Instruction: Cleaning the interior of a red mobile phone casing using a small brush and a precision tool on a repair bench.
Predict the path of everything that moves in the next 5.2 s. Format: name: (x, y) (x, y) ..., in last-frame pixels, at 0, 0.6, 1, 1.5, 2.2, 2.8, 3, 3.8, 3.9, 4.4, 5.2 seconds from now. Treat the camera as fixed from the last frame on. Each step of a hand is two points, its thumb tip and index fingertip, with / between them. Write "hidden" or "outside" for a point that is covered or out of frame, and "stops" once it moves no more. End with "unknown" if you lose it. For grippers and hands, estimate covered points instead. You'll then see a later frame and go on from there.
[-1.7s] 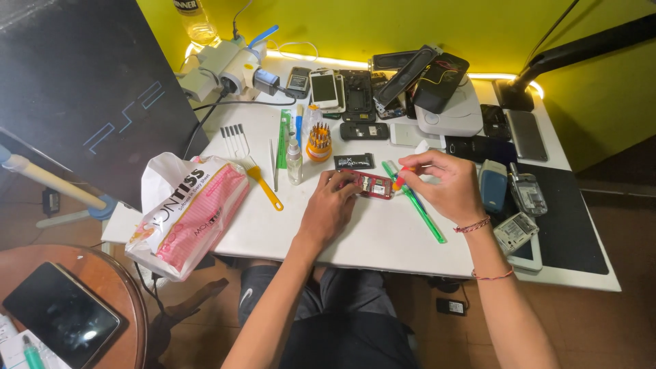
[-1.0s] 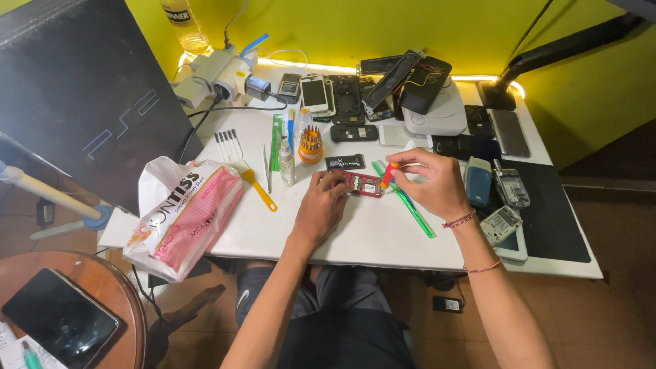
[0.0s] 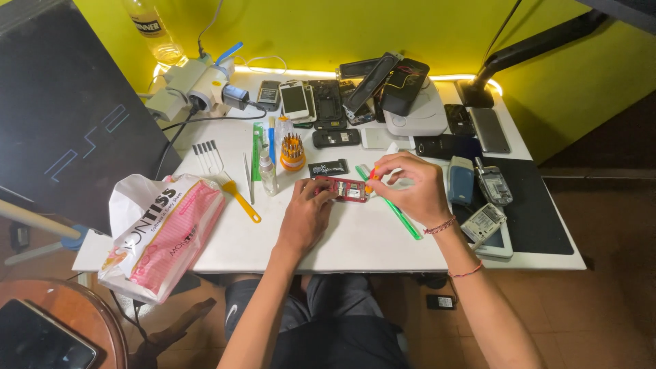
right hand: (371, 184)/(375, 174) (368, 179)/(372, 163) (379, 178)/(378, 162) (375, 182)/(378, 167) (371, 180)/(374, 165) (378, 181)/(382, 167) (378, 180)/(384, 164) (376, 181)/(381, 167) (375, 180)/(376, 168) (376, 182)/(381, 166) (382, 180)/(388, 164)

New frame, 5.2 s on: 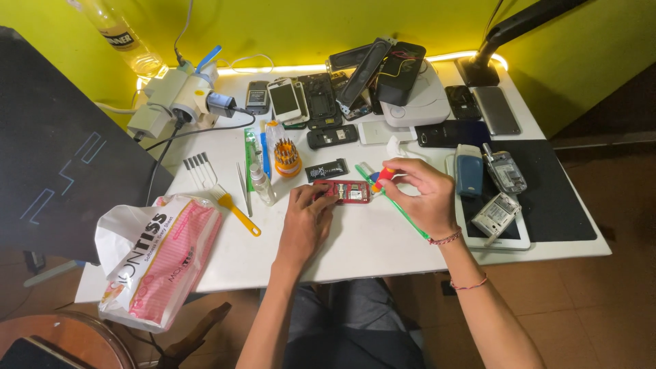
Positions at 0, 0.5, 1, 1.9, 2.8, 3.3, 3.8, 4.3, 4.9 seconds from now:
left hand: (327, 209)/(337, 199) (326, 208)/(337, 198) (327, 209)/(335, 198) (354, 219)/(357, 197) (358, 222)/(353, 193) (356, 221)/(356, 197) (357, 222)/(354, 197) (342, 206)/(347, 191) (352, 197)/(352, 194)
right hand: (382, 181)/(387, 164) (381, 179)/(391, 162) (387, 180)/(402, 167) (390, 180)/(406, 168) (391, 181)/(405, 167) (392, 179)/(407, 166) stops

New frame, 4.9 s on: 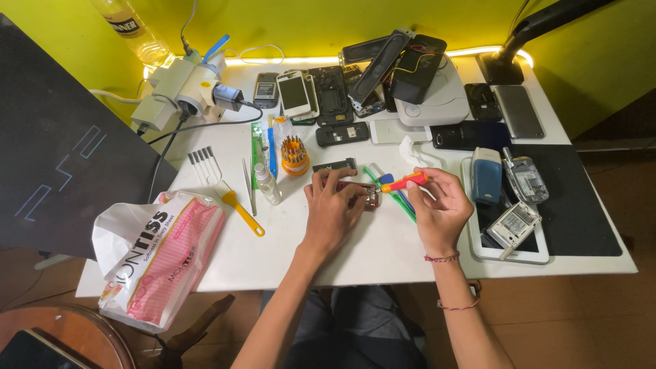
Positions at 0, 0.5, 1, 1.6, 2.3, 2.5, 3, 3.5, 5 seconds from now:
red and yellow precision screwdriver: (404, 182) (409, 181) (408, 177) (410, 177) (395, 194) (392, 196) (380, 202) (403, 184) (396, 192)
left hand: (361, 200)/(362, 197) (339, 203)/(344, 191) (342, 215)/(350, 201) (337, 212)/(343, 201) (344, 217)/(340, 203) (348, 219)/(339, 202) (362, 225)/(341, 202) (357, 230)/(341, 203) (357, 229)/(341, 203)
right hand: (409, 183)/(424, 171) (415, 181)/(431, 170) (409, 177)/(424, 162) (413, 176)/(430, 160) (393, 196)/(407, 178) (389, 198)/(402, 180) (382, 206)/(384, 192) (413, 186)/(421, 168) (399, 194)/(409, 176)

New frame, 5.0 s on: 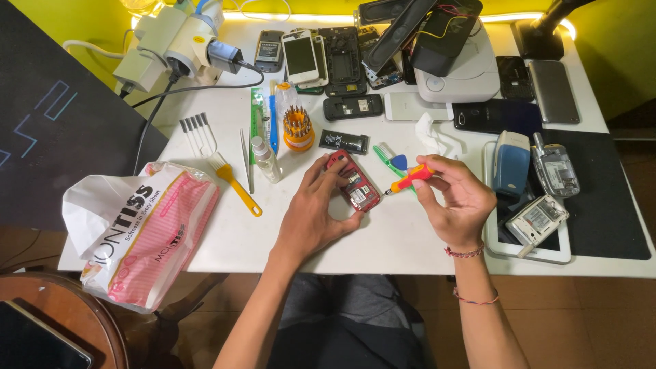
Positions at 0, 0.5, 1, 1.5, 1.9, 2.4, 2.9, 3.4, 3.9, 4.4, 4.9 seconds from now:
red and yellow precision screwdriver: (411, 178) (402, 182) (397, 182) (393, 185) (398, 179) (385, 183) (385, 181) (386, 181) (392, 181) (387, 183) (380, 182)
right hand: (414, 181)/(428, 161) (403, 186)/(411, 168) (399, 183)/(401, 170) (392, 181)/(395, 170) (394, 172)/(404, 159) (379, 185)/(381, 171) (382, 175)/(384, 162) (383, 182)/(377, 169) (383, 179)/(381, 169) (384, 186)/(392, 174) (378, 186)/(379, 170)

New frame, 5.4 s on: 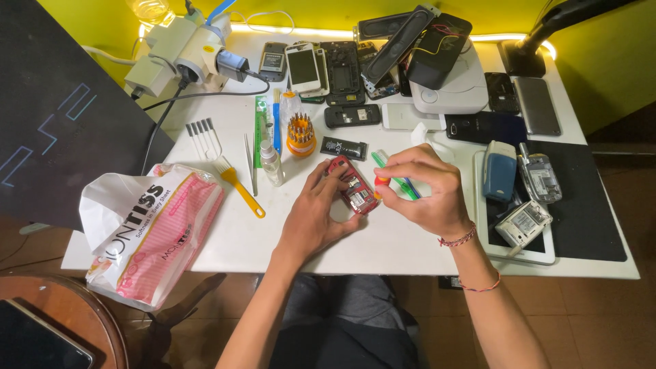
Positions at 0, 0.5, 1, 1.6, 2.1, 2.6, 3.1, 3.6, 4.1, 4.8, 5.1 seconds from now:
red and yellow precision screwdriver: (381, 186) (382, 187) (387, 185) (385, 183) (385, 184) (388, 183) (388, 185) (387, 186) (393, 182) (421, 183) (437, 179)
left hand: (361, 218)/(347, 188) (361, 219)/(347, 189) (362, 218)/(348, 188) (362, 219)/(349, 190) (361, 218)/(347, 189) (362, 218)/(348, 189) (363, 219)/(348, 188) (362, 220)/(348, 190) (366, 218)/(350, 189) (370, 208)/(372, 200) (369, 205)/(370, 199)
right hand: (379, 184)/(377, 174) (378, 188)/(376, 173) (381, 180)/(382, 171) (384, 179)/(388, 170) (382, 182)/(385, 175) (386, 185)/(386, 172) (378, 191)/(384, 176) (375, 191)/(380, 177) (385, 189)/(394, 168) (424, 191)/(441, 169) (441, 183)/(465, 166)

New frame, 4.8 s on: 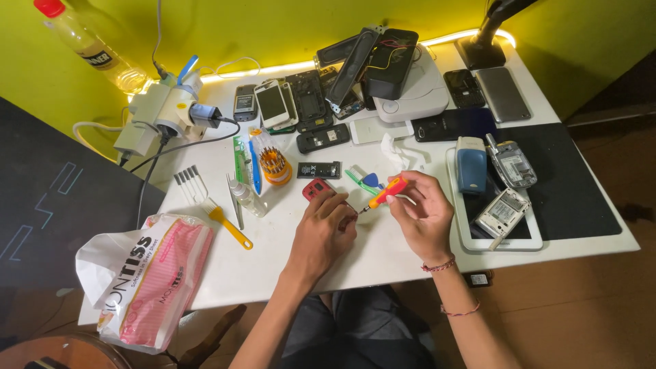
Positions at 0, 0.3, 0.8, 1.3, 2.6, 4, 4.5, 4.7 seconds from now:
red mobile phone casing: (328, 201) (324, 196) (329, 190) (331, 189) (327, 186) (328, 190) stops
red and yellow precision screwdriver: (387, 192) (403, 185) (414, 180) (405, 177) (353, 181) stops
right hand: (391, 199)/(404, 175) (407, 188)/(427, 168) (415, 185)/(437, 166) (406, 183)/(430, 163) (355, 178)/(364, 165) stops

